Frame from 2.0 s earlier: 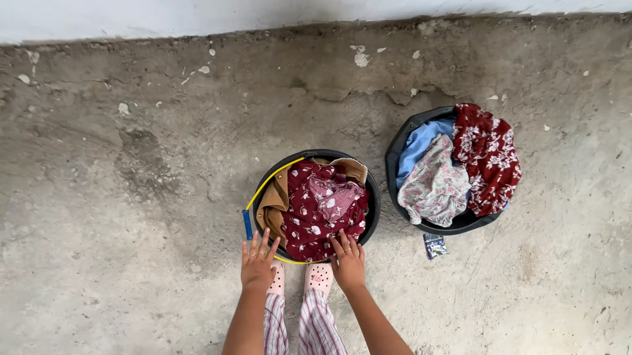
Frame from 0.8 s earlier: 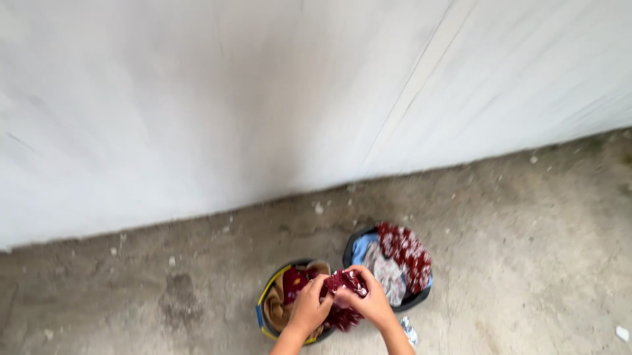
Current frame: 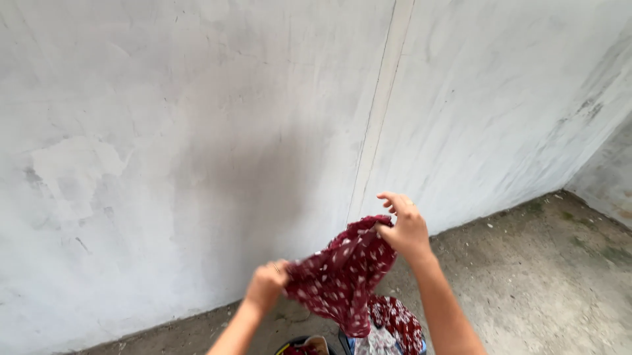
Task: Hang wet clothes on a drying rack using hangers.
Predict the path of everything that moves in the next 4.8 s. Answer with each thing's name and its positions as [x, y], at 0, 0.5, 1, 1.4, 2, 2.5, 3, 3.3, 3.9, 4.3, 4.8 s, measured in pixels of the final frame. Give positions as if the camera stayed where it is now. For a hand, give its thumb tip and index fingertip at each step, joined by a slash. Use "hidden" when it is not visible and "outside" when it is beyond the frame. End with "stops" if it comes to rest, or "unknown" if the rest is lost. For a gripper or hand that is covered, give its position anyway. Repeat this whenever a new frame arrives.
maroon floral shorts: [344, 276] [310, 256] [336, 233] [342, 154] [309, 125] [301, 106] [313, 128] [313, 164] [311, 231] [309, 248] [342, 228]
teal wire hanger: hidden hidden hidden outside outside outside outside outside [385, 185] [371, 204] [359, 187]
left hand: [281, 271]/[283, 274] [269, 252]/[273, 211] [273, 188]/[281, 180] [302, 130]/[312, 116] [310, 89]/[322, 76] [295, 43]/[304, 28] [318, 48]/[325, 31] [317, 101]/[324, 82] [302, 202]/[308, 181] [316, 207]/[321, 186] [349, 175]/[354, 167]
right hand: [379, 224]/[379, 199] [365, 221]/[365, 215] [396, 170]/[398, 171] [396, 94]/[395, 95] outside outside outside [495, 47]/[483, 39] [452, 204]/[442, 201] [436, 215]/[425, 213] [431, 195]/[414, 194]

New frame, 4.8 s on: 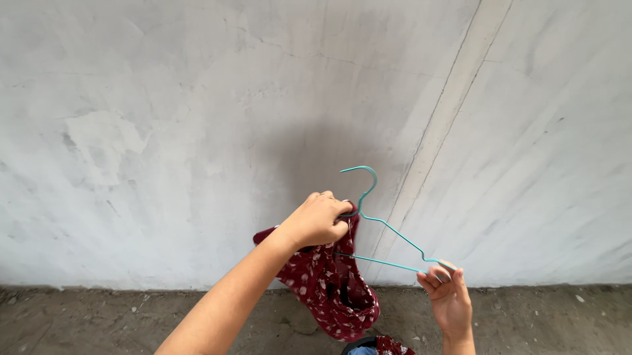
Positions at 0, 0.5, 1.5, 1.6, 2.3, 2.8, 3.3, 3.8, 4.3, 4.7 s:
maroon floral shorts: [326, 281] [283, 280] [260, 253] [262, 250] [260, 239] [160, 268] outside outside outside outside
teal wire hanger: [357, 237] [338, 223] [288, 209] [293, 209] [277, 178] [141, 210] outside outside outside outside
left hand: [339, 223]/[352, 212] [327, 209]/[325, 216] [268, 201]/[266, 204] [275, 202]/[272, 205] [264, 167]/[266, 171] [124, 201]/[129, 201] outside outside outside unknown
right hand: [463, 270]/[439, 262] [323, 264]/[322, 262] [358, 243]/[358, 229] [361, 238]/[361, 224] [337, 196]/[335, 175] [213, 197]/[196, 181] outside outside outside outside

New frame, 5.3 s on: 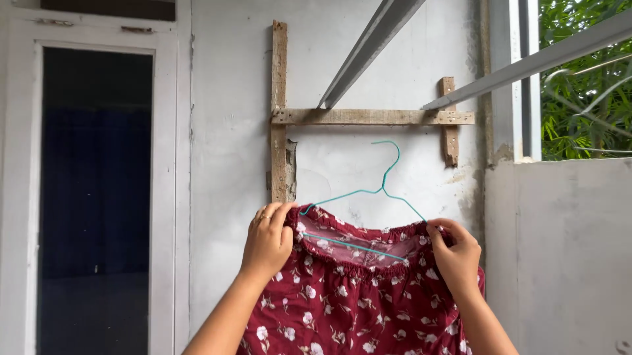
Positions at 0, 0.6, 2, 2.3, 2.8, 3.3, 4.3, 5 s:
maroon floral shorts: [360, 296] [338, 205] [400, 191] stops
teal wire hanger: [375, 209] [350, 133] [357, 131] [357, 131] [357, 131] [357, 131] [357, 131] hidden
gray wire hanger: [588, 118] [588, 118] [588, 118] [588, 118] [588, 118] outside [464, 133] [498, 273]
left hand: [284, 224]/[291, 204] [279, 139]/[285, 128] [422, 176]/[417, 154] [541, 164]/[535, 138] outside [622, 77]/outside [410, 160]/[446, 155] [488, 213]/[506, 231]
right hand: [431, 226]/[432, 222] [392, 142]/[391, 136] [462, 178]/[460, 165] [624, 144]/[628, 131] [600, 86]/[604, 45] outside [629, 74]/outside outside

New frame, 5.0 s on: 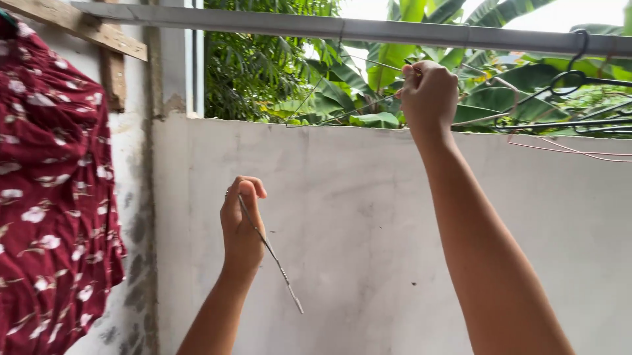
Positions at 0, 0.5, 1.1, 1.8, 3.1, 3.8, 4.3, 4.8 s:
gray wire hanger: [267, 247] [327, 175] [403, 153] [398, 121] [496, 107] [620, 144] outside outside
bunch of assorted hangers: [553, 113] [553, 113] [631, 102] [565, 87] outside outside outside outside
left hand: [246, 182]/[258, 199] [361, 94]/[342, 84] [454, 73]/[421, 67] [472, 51]/[468, 39] outside outside outside outside
right hand: [405, 64]/[403, 70] [436, 42]/[435, 48] [555, 39]/[551, 48] [486, 48]/[485, 25] outside outside outside outside

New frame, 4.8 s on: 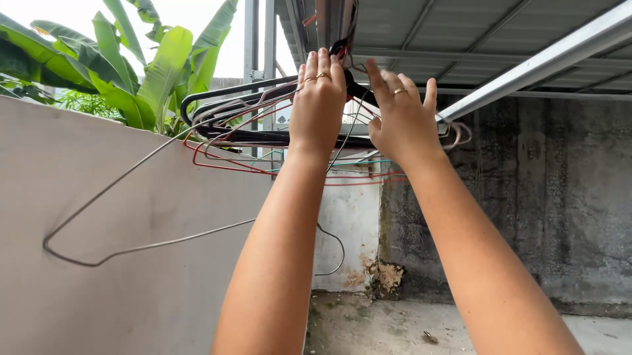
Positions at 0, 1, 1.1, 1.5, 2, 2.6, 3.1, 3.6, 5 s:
gray wire hanger: [217, 187] [268, 177] [271, 179] [292, 206] [351, 327] outside outside outside outside
bunch of assorted hangers: [336, 128] [335, 142] [336, 143] [337, 148] [337, 148] hidden hidden hidden hidden
left hand: [333, 79]/[330, 59] [318, 131]/[327, 108] [318, 133]/[327, 109] [314, 159]/[321, 131] [356, 271]/[355, 241] outside outside outside outside
right hand: [378, 121]/[371, 61] [358, 150]/[353, 119] [358, 157]/[353, 127] [365, 171]/[363, 143] [389, 319]/[378, 284] outside outside outside outside

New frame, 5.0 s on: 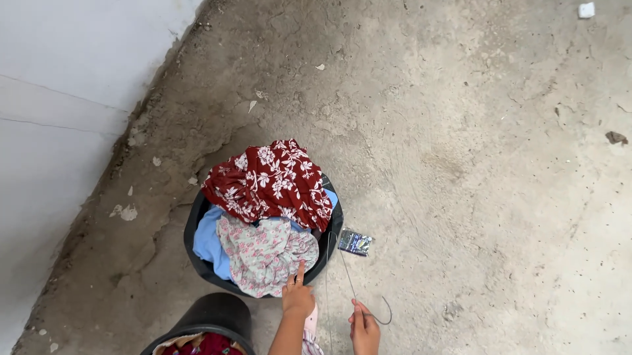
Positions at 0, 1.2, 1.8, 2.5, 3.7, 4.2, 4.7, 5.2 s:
gray wire hanger: [341, 276] [323, 292] hidden hidden hidden hidden hidden hidden
white and pink floral shorts: [265, 254] [251, 329] outside hidden hidden hidden hidden hidden
left hand: [313, 296]/[312, 288] outside/[221, 354] unknown

